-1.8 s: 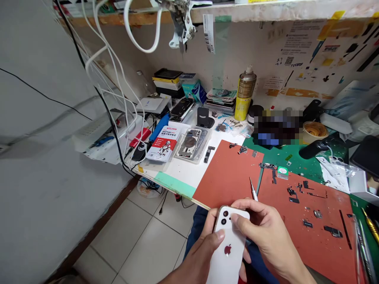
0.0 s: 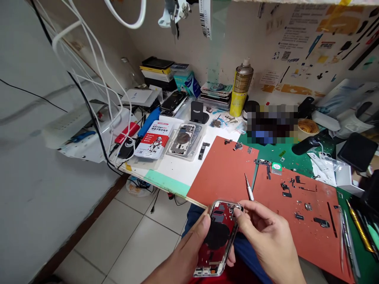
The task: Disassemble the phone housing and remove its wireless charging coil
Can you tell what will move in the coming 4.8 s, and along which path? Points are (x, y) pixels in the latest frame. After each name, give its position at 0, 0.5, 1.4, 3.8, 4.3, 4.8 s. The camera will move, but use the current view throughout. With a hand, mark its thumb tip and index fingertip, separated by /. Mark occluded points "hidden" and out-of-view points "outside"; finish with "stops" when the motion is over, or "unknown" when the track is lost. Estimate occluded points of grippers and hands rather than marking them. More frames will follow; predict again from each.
white phone housing: (217, 238) (219, 238) (233, 229) hidden hidden (233, 219)
left hand: (212, 211)/(234, 219) (212, 219)/(226, 215) (222, 240)/(233, 212) unknown
right hand: (234, 210)/(231, 210) (234, 208)/(232, 211) (243, 216)/(237, 207) unknown

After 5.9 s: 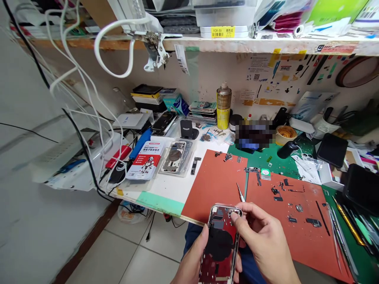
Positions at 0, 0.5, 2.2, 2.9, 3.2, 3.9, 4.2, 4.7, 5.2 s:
white phone housing: (220, 247) (219, 243) (218, 200) (208, 212) (208, 205) (215, 209) (214, 207) (216, 212) (220, 213)
left hand: (209, 221)/(240, 242) (208, 214)/(244, 238) (199, 206)/(204, 204) (199, 206)/(204, 206) (204, 199)/(207, 204) (208, 216)/(207, 229) (200, 206)/(207, 198) (211, 226)/(217, 196) (222, 229)/(214, 201)
right hand: (232, 212)/(230, 213) (242, 226)/(235, 214) (222, 215)/(218, 223) unknown

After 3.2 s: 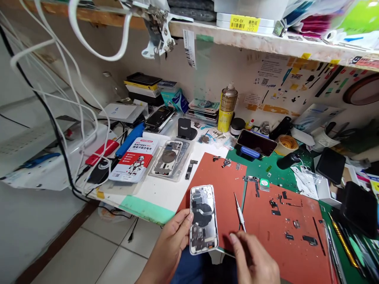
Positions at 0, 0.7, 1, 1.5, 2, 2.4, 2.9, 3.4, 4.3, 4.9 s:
white phone housing: (203, 219) (210, 221) (210, 221) (211, 225) (215, 227) (216, 227) stops
silver screwdriver with red cap: (240, 215) (240, 215) (240, 215) (240, 215) (240, 215) (240, 215) (240, 215) (240, 215) (266, 199) (258, 183)
small metal bracket: (237, 166) (237, 166) (237, 166) (238, 174) hidden hidden hidden hidden hidden hidden
left hand: (200, 213)/(202, 216) (203, 230)/(200, 244) (194, 219)/(203, 210) (204, 241)/(213, 207) (217, 247)/(210, 212) (220, 246)/(219, 215) (221, 244)/(221, 219) (222, 242)/(224, 218) (215, 243)/(218, 216) (214, 244)/(217, 219)
right hand: (238, 232)/(237, 228) (240, 176)/(239, 177) (234, 180)/(235, 172) (243, 178)/(242, 184) (236, 218)/(233, 222) (234, 214)/(231, 214) (234, 216)/(231, 214) (238, 213)/(234, 211) (271, 198)/(274, 199) (257, 180)/(269, 180)

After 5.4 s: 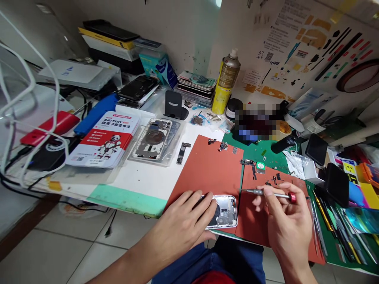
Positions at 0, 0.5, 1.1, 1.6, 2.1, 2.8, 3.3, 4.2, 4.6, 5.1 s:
silver screwdriver with red cap: (268, 194) (254, 216) (256, 224) (260, 232) (265, 230) (272, 227) (273, 229) (246, 224) stops
left hand: (213, 236)/(214, 203) (213, 217)/(220, 217) (214, 218)/(218, 225) (216, 220)/(218, 226) (215, 221)/(217, 228) (209, 236)/(219, 208) (213, 220)/(230, 202) (216, 227)/(225, 203) (215, 220)/(226, 199) (215, 220)/(227, 200)
right hand: (267, 190)/(278, 187) (254, 209)/(265, 204) (254, 217)/(268, 211) (255, 223)/(272, 223) unknown

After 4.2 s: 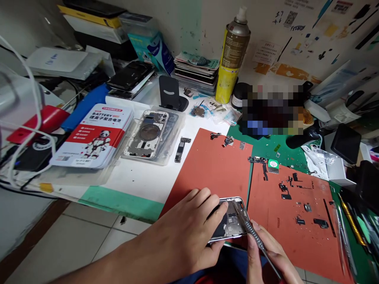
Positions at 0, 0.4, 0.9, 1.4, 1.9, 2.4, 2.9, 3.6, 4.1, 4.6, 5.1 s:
silver screwdriver with red cap: (256, 237) (256, 237) (255, 236) (255, 237) (252, 232) (251, 230) (251, 232) (253, 237) (254, 238) (255, 240) (252, 234)
left hand: (219, 238)/(230, 209) (217, 231)/(231, 206) (218, 231)/(232, 207) (220, 232)/(234, 207) (221, 233)/(231, 206) (221, 235)/(227, 216) (223, 236)/(227, 217) (224, 234)/(228, 214) (224, 232)/(228, 214) (221, 232)/(226, 217) (220, 234)/(230, 205)
right hand: (247, 237)/(253, 254) (246, 232)/(251, 248) (242, 234)/(252, 253) (243, 233)/(251, 251) (245, 227)/(249, 239) (248, 230)/(249, 239) (247, 231)/(250, 240) (250, 234)/(250, 238) (249, 231)/(250, 235) (247, 227)/(251, 234) (248, 226)/(249, 240)

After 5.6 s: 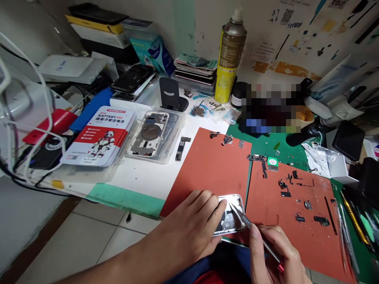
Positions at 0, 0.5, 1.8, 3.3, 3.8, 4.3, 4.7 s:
left hand: (216, 229)/(228, 204) (219, 238)/(225, 205) (224, 221)/(223, 225) (222, 223)/(224, 231) (216, 247)/(222, 208) (219, 235)/(218, 223) (217, 237)/(222, 215)

